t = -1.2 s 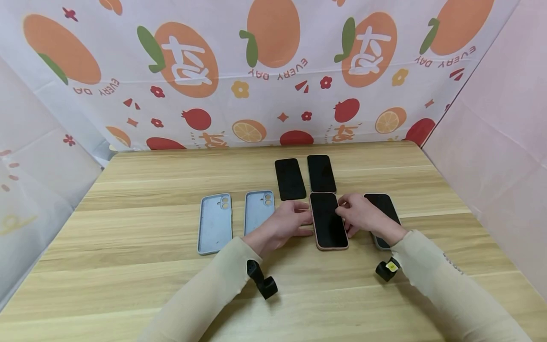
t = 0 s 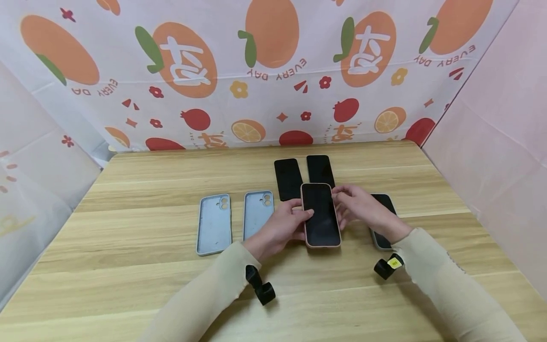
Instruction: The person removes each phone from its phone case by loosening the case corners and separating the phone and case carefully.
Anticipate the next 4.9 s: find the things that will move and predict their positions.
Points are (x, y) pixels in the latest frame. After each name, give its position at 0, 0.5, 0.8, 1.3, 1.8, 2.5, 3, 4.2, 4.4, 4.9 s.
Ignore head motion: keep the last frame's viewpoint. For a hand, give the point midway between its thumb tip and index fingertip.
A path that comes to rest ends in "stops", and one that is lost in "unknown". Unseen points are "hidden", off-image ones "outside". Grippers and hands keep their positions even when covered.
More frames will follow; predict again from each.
pink phone case: (320, 216) (315, 219) (311, 220) (310, 222) (311, 223) (308, 218) (304, 210) (302, 206) (301, 205) (303, 210)
black smartphone with dark blue edges: (320, 215) (315, 218) (311, 219) (310, 221) (311, 222) (308, 217) (304, 209) (302, 205) (301, 204) (303, 209)
left hand: (299, 208) (293, 209) (291, 208) (291, 210) (290, 209) (287, 204) (281, 199) (277, 196) (276, 195) (279, 201)
right hand: (318, 196) (313, 190) (310, 191) (311, 193) (310, 192) (310, 188) (306, 213) (299, 217) (299, 216) (311, 207)

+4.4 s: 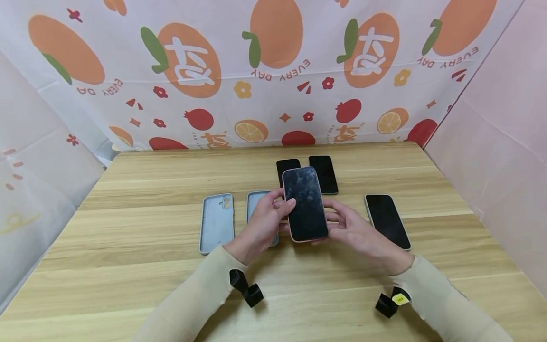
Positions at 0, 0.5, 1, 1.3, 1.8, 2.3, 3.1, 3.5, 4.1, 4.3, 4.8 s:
pink phone case: (304, 205) (306, 210) (308, 210) stops
black smartphone with dark blue edges: (304, 204) (306, 209) (309, 209) (309, 208) stops
left hand: (279, 194) (282, 200) (284, 200) (286, 198) stops
right hand: (302, 216) (314, 207) stops

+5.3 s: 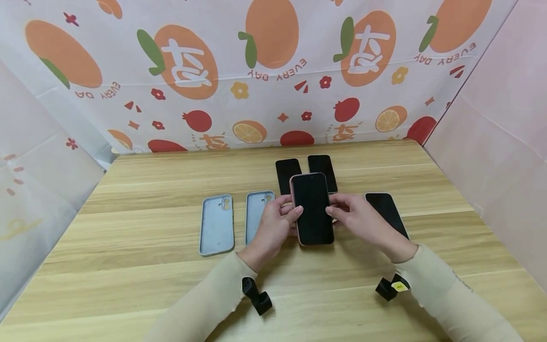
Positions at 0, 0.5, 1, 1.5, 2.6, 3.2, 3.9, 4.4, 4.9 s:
pink phone case: (310, 210) (309, 210) (302, 211) (303, 219) (305, 228) stops
black smartphone with dark blue edges: (313, 209) (315, 208) (326, 199) (346, 178) (350, 170) stops
left hand: (288, 202) (285, 201) (283, 203) (281, 200) (289, 222) (290, 224) (286, 218) (312, 209) (342, 213)
right hand: (311, 208) (315, 204) (325, 198) (346, 174) (349, 166) (350, 170) (352, 170) (366, 174) (380, 195)

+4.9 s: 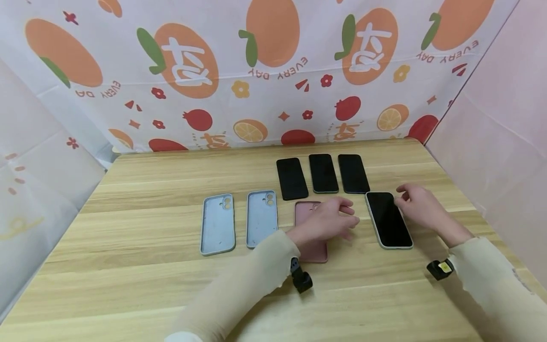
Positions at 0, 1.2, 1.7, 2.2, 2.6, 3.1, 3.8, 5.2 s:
light blue phone case: (389, 220) (388, 221) (388, 219) (376, 211) (363, 205) (348, 211) (334, 217) (329, 217)
black smartphone with silver edges: (389, 219) (388, 220) (388, 218) (376, 210) (363, 204) (348, 210) (334, 216) (329, 217)
left hand: (343, 213) (362, 218) (364, 218) (360, 208) (343, 201) (328, 204) (316, 211) (310, 211)
right hand: (382, 194) (378, 210) (377, 207) (365, 200) (361, 191) (350, 181) (335, 184) (331, 183)

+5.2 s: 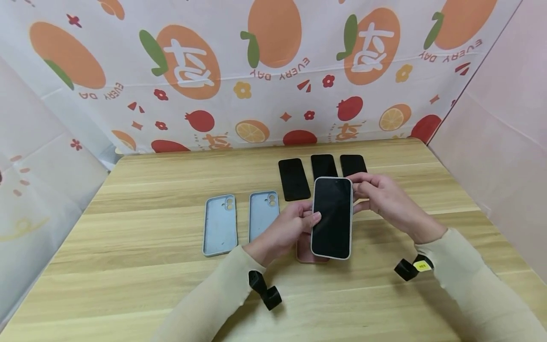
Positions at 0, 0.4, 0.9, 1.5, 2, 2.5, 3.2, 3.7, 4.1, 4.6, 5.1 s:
light blue phone case: (332, 218) (329, 208) (326, 198) (326, 200) (324, 199) (325, 201) (327, 197) (333, 198) (339, 199) stops
black smartphone with silver edges: (332, 218) (329, 208) (326, 197) (326, 199) (324, 199) (325, 201) (327, 197) (333, 197) (340, 199) stops
left hand: (312, 212) (308, 204) (303, 194) (303, 196) (302, 198) (304, 199) (307, 197) (313, 198) (322, 197) stops
right hand: (334, 184) (330, 203) (327, 215) (331, 217) (332, 213) (330, 202) (329, 200) (332, 203) (333, 194) (338, 193) unknown

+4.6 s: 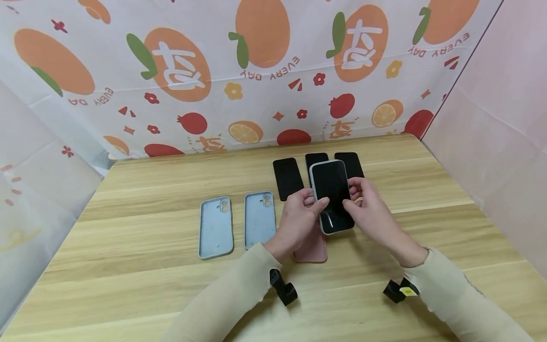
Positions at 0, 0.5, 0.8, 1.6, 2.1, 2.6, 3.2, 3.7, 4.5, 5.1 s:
light blue phone case: (332, 198) (334, 198) (331, 194) (332, 193) (330, 196) (333, 199) (329, 198) (330, 197) (322, 201) (341, 217)
black smartphone with silver edges: (332, 197) (336, 195) (332, 193) (334, 193) (330, 196) (331, 200) (330, 198) (331, 197) (341, 199) (370, 178)

